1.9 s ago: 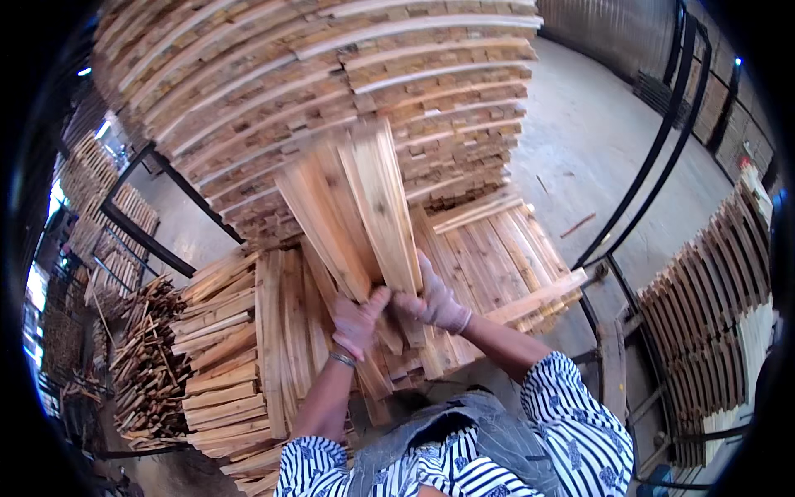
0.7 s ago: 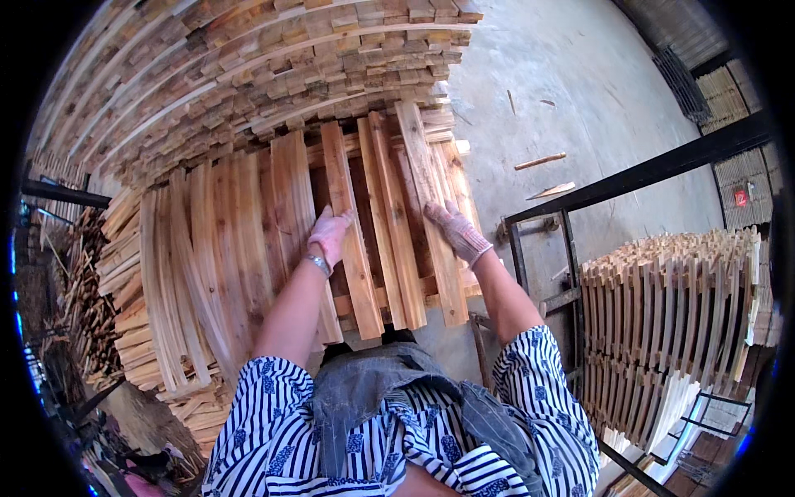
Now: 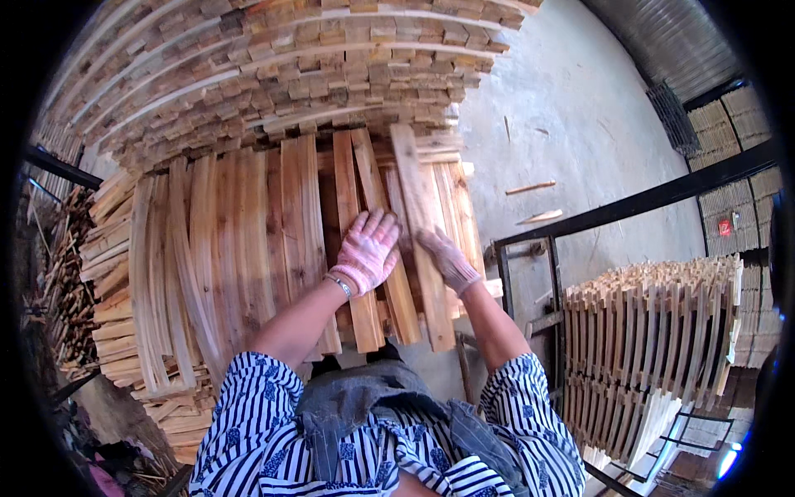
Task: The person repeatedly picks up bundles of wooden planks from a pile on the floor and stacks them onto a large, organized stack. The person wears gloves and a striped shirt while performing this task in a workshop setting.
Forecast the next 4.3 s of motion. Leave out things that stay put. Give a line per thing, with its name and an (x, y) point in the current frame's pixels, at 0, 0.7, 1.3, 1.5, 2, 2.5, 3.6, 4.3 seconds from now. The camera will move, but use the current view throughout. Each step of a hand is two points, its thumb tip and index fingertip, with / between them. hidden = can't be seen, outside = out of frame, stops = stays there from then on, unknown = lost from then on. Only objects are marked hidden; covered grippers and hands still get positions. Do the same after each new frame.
bundle of wooden planks: (388, 236) (354, 244) (330, 258) (251, 317) stops
bundle of wooden planks: hidden hidden (177, 377) (177, 377) (177, 377) (177, 377) (164, 378) (197, 408)
left hand: (394, 251)/(396, 222) (301, 247)/(292, 224) (322, 246)/(300, 226) (355, 349)/(353, 328) (217, 435)/(221, 425) (253, 449)/(258, 445) (151, 395)/(160, 396) (189, 436)/(195, 429)
right hand: (424, 232)/(425, 232) (378, 244)/(402, 208) (389, 216)/(407, 191) (359, 272)/(358, 251) (187, 383)/(190, 369) (183, 329)/(191, 307) (156, 397)/(158, 366) (180, 426)/(192, 412)

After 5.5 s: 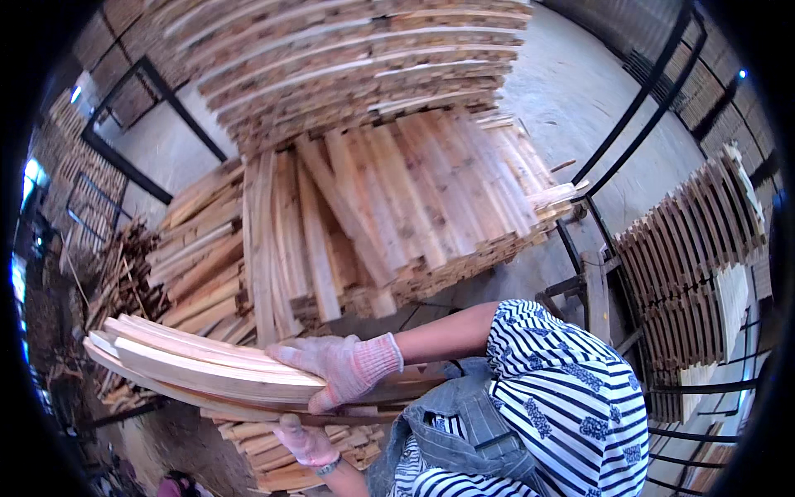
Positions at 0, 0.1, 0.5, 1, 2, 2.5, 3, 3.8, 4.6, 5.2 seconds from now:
bundle of wooden planks: (255, 373) (276, 346) (376, 125) (396, 124) (369, 153) (359, 148) (354, 151) (365, 138) (358, 150) (402, 115)
left hand: (286, 419)/(265, 391) (314, 388)/(273, 359) (452, 177)/(390, 136) (432, 155)/(400, 134) (389, 121)/(358, 124) (372, 121)/(365, 128) (371, 122)/(356, 133) (382, 114)/(368, 127) (376, 130)/(370, 142) (425, 109)/(389, 104)
right hand: (318, 408)/(275, 345) (358, 382)/(308, 305) (473, 193)/(475, 104) (445, 172)/(447, 115) (503, 161)/(514, 144) (491, 158)/(496, 154) (519, 157)/(517, 138) (463, 150)/(472, 139) (522, 163)/(524, 155) (427, 129)/(418, 114)

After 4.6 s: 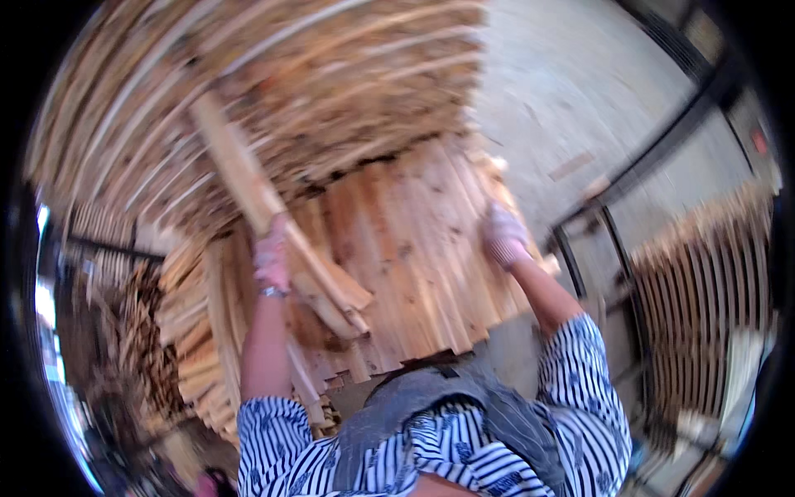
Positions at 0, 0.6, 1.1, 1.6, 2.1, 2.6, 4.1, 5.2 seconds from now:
bundle of wooden planks: (280, 236) (286, 222) (380, 264) (483, 221) (497, 215) (487, 223) stops
left hand: (285, 221)/(287, 229) (301, 227)/(274, 209) (371, 235)/(357, 214) (370, 246)/(333, 236) (379, 260)/(344, 250) (378, 262)/(338, 251) (388, 257)/(350, 248) (299, 436)/(300, 450)
right hand: (490, 223)/(498, 205) (302, 263)/(311, 215) (399, 284)/(386, 249) (465, 237)/(490, 211) (496, 218)/(512, 198) (499, 204)/(512, 196) (521, 196)/(518, 186) (365, 455)/(367, 446)

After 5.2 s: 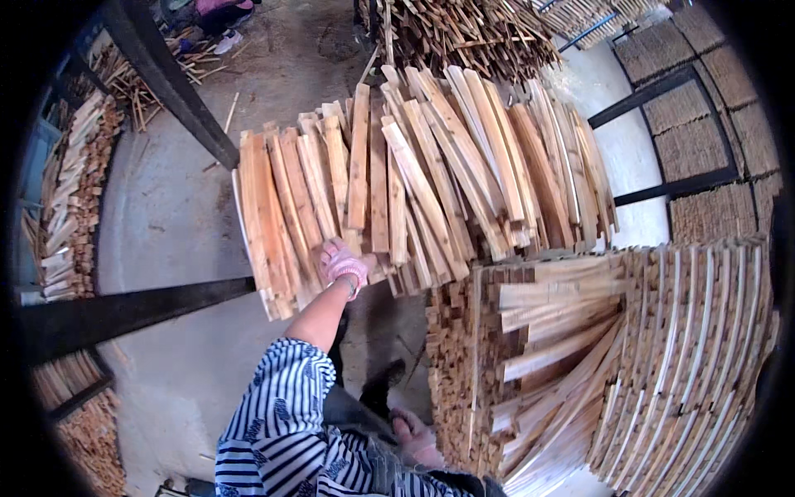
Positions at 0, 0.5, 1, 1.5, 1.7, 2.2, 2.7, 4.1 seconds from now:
single pale wooden plank: (320, 199) (328, 255) (565, 487) outside outside outside stops
bunch of narrow wooden slats: hidden hidden hidden hidden (579, 289) (579, 289) (580, 283) (562, 381)
left hand: (370, 264)/(338, 246) (325, 304)/(326, 289) (475, 489)/(502, 463) (519, 410)/(553, 380) (513, 416)/(548, 386) (577, 381)/(592, 344) (553, 313)/(567, 269) (556, 402)/(550, 395)
right hand: (397, 422)/(396, 411) (396, 372)/(399, 356) (545, 485)/(568, 469) outside outside (557, 460)/(577, 454) (569, 400)/(563, 402) (575, 382)/(557, 384)

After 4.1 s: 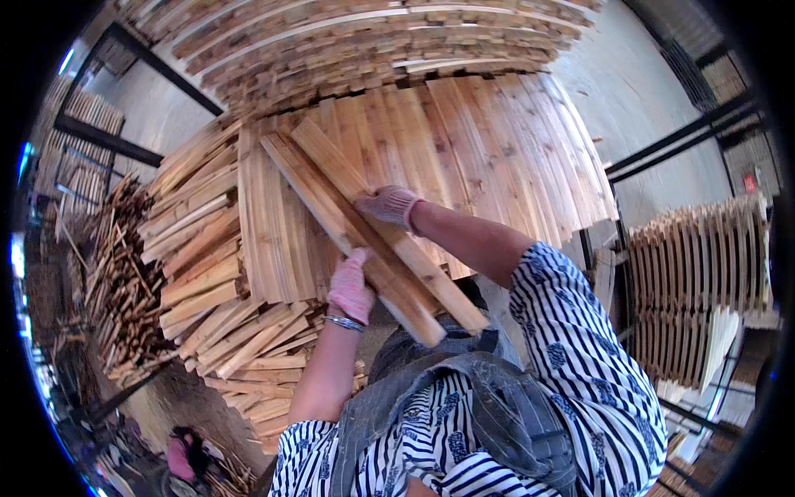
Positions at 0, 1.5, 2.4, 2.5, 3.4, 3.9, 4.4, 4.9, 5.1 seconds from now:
bunch of narrow wooden slats: (348, 236) (353, 71) (293, 37) (266, 52) (341, 113) (352, 109) (351, 110) (329, 104) (329, 104)
narrow wooden slat: (385, 224) (425, 35) (474, 34) (487, 63) (484, 138) (472, 107) (485, 99) (484, 91) (484, 91)
narrow wooden slat: hidden hidden (486, 43) (495, 62) (491, 183) (491, 183) (491, 183) (499, 184) (499, 183)
left hand: (365, 251)/(367, 243) (415, 110)/(375, 65) (350, 33)/(310, 23) (311, 33)/(272, 26) (345, 115)/(348, 104) (340, 116)/(338, 99) (332, 123)/(331, 101) (385, 275)/(385, 225) (379, 271)/(378, 236)
right hand: (353, 209)/(372, 207) (460, 116)/(417, 63) (494, 108)/(478, 70) (521, 124)/(504, 90) (521, 147)/(510, 133) (482, 110)/(476, 106) (485, 97)/(479, 96) (521, 205)/(508, 168) (524, 199)/(517, 172)

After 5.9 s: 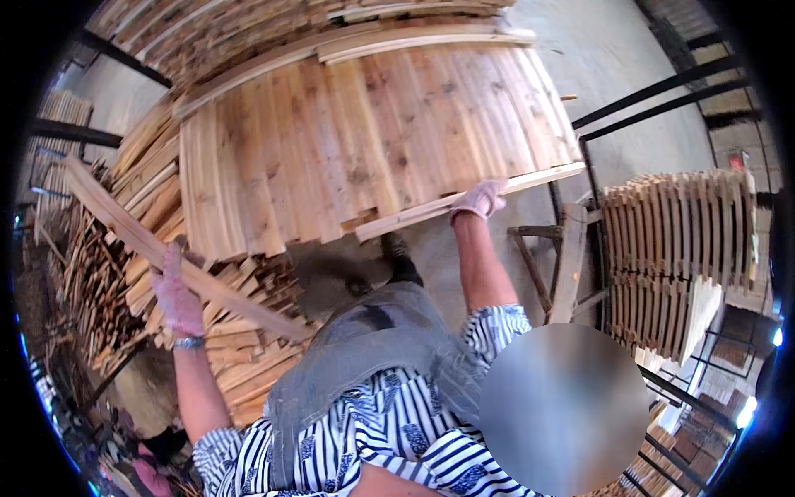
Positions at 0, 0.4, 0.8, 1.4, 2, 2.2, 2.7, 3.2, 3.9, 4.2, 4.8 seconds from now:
bunch of narrow wooden slats: (186, 271) (250, 304) (301, 252) (293, 294) (298, 282) (353, 295) (370, 289) (343, 282) (275, 286) (157, 246) (172, 50)
thin pale wooden slat: hidden hidden hidden (224, 334) (224, 334) (224, 334) (214, 336) (211, 376) (191, 399) (119, 344) (66, 98)
left hand: (172, 245)/(170, 236) (195, 293)/(209, 286) (295, 242)/(299, 238) (324, 288)/(281, 272) (276, 362)/(284, 365) (264, 338)/(273, 336) (253, 311)/(255, 340) (278, 362)/(283, 369) (262, 380)/(268, 377) (214, 349)/(202, 315) (201, 153)/(202, 93)
right hand: (495, 186)/(494, 189) (470, 203)/(489, 192) (573, 176)/(569, 185) (329, 256)/(314, 234) (359, 303)/(345, 268) (419, 313)/(409, 279) (419, 308)/(415, 276) (401, 304)/(398, 273) (339, 309)/(327, 275) (251, 332)/(234, 295) (238, 177)/(235, 82)

